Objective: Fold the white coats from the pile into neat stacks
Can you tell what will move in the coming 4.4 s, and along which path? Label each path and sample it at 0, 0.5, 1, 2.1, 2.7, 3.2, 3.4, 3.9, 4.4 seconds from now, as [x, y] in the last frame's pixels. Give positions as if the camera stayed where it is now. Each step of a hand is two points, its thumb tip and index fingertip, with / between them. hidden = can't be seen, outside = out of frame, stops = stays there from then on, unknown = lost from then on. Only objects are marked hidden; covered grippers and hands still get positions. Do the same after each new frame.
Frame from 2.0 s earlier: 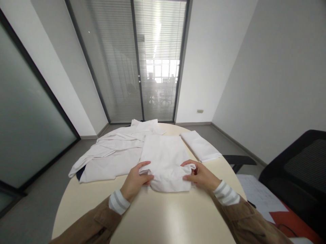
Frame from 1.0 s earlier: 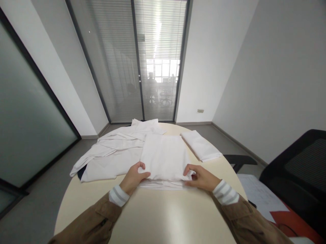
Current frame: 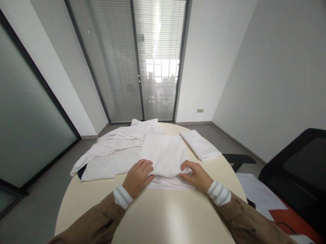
white coat: [165, 160] [164, 160] [164, 160] [164, 161] [163, 162] [165, 163] [166, 165] [165, 168] [165, 169]
left hand: [152, 173]/[154, 170] [152, 172]/[154, 170] [156, 176]/[154, 178] [156, 186]/[150, 186] [157, 189]/[153, 188] [159, 171]/[160, 169] [163, 171]/[165, 158] [167, 189]/[172, 170] [168, 194]/[173, 173]
right hand: [180, 174]/[181, 170] [179, 177]/[178, 167] [175, 176]/[175, 177] [172, 185]/[174, 185] [170, 179]/[167, 176] [158, 194]/[150, 175] [160, 197]/[151, 179] [157, 154]/[156, 147] [161, 149]/[161, 143]

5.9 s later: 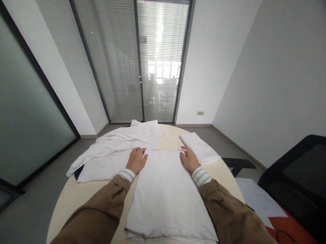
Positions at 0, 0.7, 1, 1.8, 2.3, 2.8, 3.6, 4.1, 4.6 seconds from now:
white coat: [166, 186] [166, 184] [167, 180] [166, 167] [165, 164] stops
left hand: [145, 154]/[146, 149] [145, 149]/[146, 146] [151, 151]/[150, 149] [150, 159]/[148, 150] [147, 157]/[147, 149] [146, 156]/[147, 152] [143, 151]/[146, 148] [146, 152]/[146, 149] [147, 152]/[144, 144]
right hand: [181, 153]/[181, 147] [183, 149]/[186, 143] [185, 146]/[188, 140] [182, 152]/[182, 144] [181, 158]/[178, 147] [181, 158]/[180, 153] [183, 155]/[185, 155] [181, 150]/[178, 146] unknown

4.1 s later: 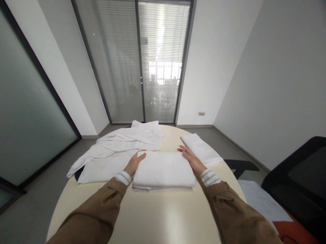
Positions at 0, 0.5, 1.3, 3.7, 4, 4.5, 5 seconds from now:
white coat: [164, 170] [164, 168] [167, 164] [171, 167] [171, 167] [172, 164] [170, 163]
left hand: [147, 153]/[147, 151] [148, 154]/[145, 146] [158, 178]/[155, 159] [160, 166]/[153, 154] [155, 161]/[146, 150] [152, 155]/[147, 152] [147, 153]/[147, 151]

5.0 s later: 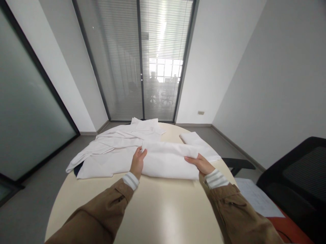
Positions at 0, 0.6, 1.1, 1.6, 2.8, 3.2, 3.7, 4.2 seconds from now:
white coat: [170, 160] [187, 140] [205, 137] hidden hidden [206, 143] stops
left hand: [147, 149]/[147, 147] [148, 150]/[149, 150] [160, 173]/[164, 167] [160, 173]/[164, 167] unknown
right hand: [185, 158]/[182, 152] [201, 145]/[202, 140] [212, 143]/[214, 141] unknown

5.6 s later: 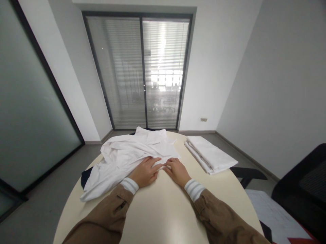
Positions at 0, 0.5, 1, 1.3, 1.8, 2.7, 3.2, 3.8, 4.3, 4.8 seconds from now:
white coat: [133, 155] [142, 153] [143, 156] [143, 155] [145, 157] [161, 170] [166, 177] [174, 187] [166, 181] [165, 184]
white coat: [116, 173] [116, 173] [116, 173] [116, 173] [116, 173] [116, 173] [119, 161] [110, 168] stops
left hand: [156, 172]/[164, 166] [146, 167]/[150, 155] [155, 170]/[158, 171] [153, 165]/[153, 155] [120, 152]/[119, 149] [146, 160]/[146, 153] [131, 172]/[128, 159] [158, 167]/[157, 157] [137, 161]/[138, 153] [139, 166]/[137, 155]
right hand: [164, 167]/[163, 166] [181, 157]/[179, 158] [166, 167]/[166, 156] [174, 162]/[170, 158] [173, 164]/[170, 161] [178, 161]/[174, 157] unknown

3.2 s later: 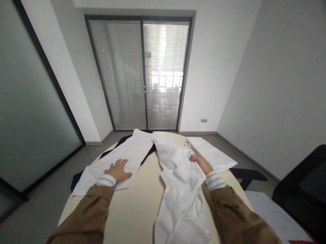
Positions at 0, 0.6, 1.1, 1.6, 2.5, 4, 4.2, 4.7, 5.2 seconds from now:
white coat: [165, 176] [172, 186] [164, 181] [164, 184] [162, 188] [161, 195] [162, 196] [160, 193] [160, 193]
white coat: [118, 161] [109, 166] stops
left hand: [131, 172]/[127, 159] [156, 167]/[156, 157] [136, 161]/[137, 154] [138, 166]/[136, 155] [135, 163]/[136, 160] [131, 183]/[134, 166] [139, 169]/[136, 161] [126, 158]/[126, 160] [130, 160]/[127, 152]

